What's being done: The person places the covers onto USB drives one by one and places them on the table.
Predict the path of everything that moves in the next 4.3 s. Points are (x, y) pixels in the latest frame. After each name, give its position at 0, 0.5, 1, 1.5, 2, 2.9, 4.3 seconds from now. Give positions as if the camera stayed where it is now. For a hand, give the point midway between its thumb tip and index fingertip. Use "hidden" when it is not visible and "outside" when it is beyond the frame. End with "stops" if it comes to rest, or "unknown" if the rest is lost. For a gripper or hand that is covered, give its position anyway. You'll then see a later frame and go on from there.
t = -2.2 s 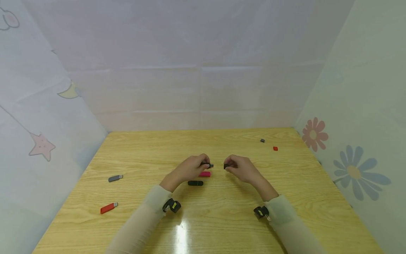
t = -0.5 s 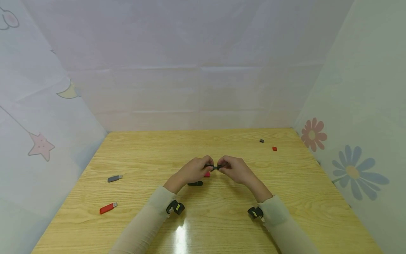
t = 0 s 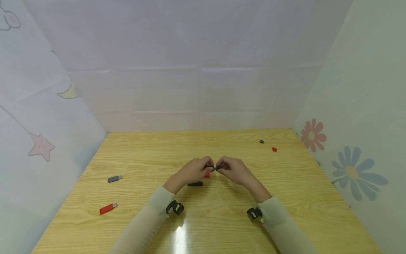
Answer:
black rectangular USB drive: (211, 168) (211, 168) (212, 168) (212, 168) (215, 169) (218, 173) (221, 182)
black USB cap: (218, 168) (217, 168) (217, 168) (217, 168) (220, 170) (226, 172) (228, 181)
left hand: (217, 169) (219, 169) (219, 170) (219, 170) (222, 172) (225, 177) (223, 184)
right hand: (221, 170) (220, 170) (221, 170) (221, 170) (223, 172) (228, 176) (231, 184)

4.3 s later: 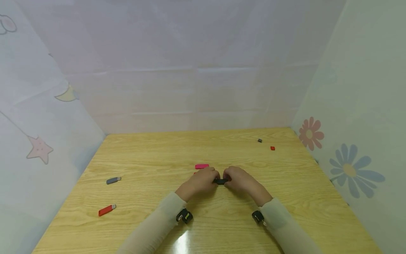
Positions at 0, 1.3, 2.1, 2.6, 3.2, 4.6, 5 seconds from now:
left hand: (221, 183) (220, 184) (198, 176) (188, 178) (172, 183) (137, 200) (133, 202)
right hand: (230, 184) (230, 184) (243, 169) (250, 168) (260, 162) (274, 154) (276, 153)

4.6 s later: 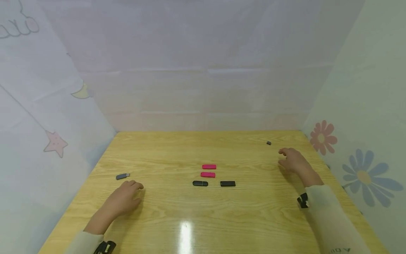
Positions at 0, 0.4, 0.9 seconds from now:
left hand: (145, 197) (141, 198) (134, 201)

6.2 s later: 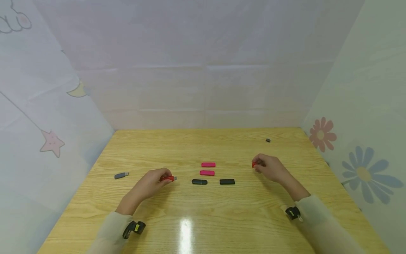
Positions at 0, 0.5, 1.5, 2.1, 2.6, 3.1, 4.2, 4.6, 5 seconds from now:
red USB drive: (169, 178) (178, 175) (192, 174) (201, 173) (205, 174) (210, 174) (213, 174) stops
red USB cap: (254, 164) (247, 167) (237, 171) (231, 171) (227, 173) (225, 174) stops
left hand: (176, 181) (185, 179) (200, 177) (209, 176) (213, 176) (216, 176) (220, 177) stops
right hand: (259, 166) (252, 169) (241, 173) (235, 174) (231, 175) (229, 175) stops

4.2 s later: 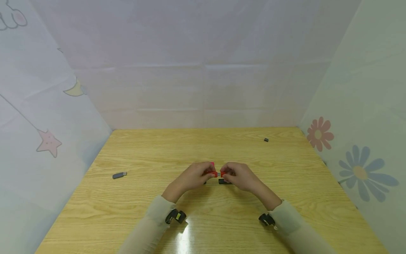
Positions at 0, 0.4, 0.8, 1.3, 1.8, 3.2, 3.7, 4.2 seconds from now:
red USB drive: (213, 174) (213, 173) (214, 173) (215, 174) (216, 174) (222, 169) (223, 168) (225, 170)
red USB cap: (223, 174) (223, 173) (222, 173) (221, 174) (221, 174) (227, 171) (230, 168) (232, 169)
left hand: (219, 177) (219, 176) (220, 176) (221, 176) (222, 176) (226, 171) stops

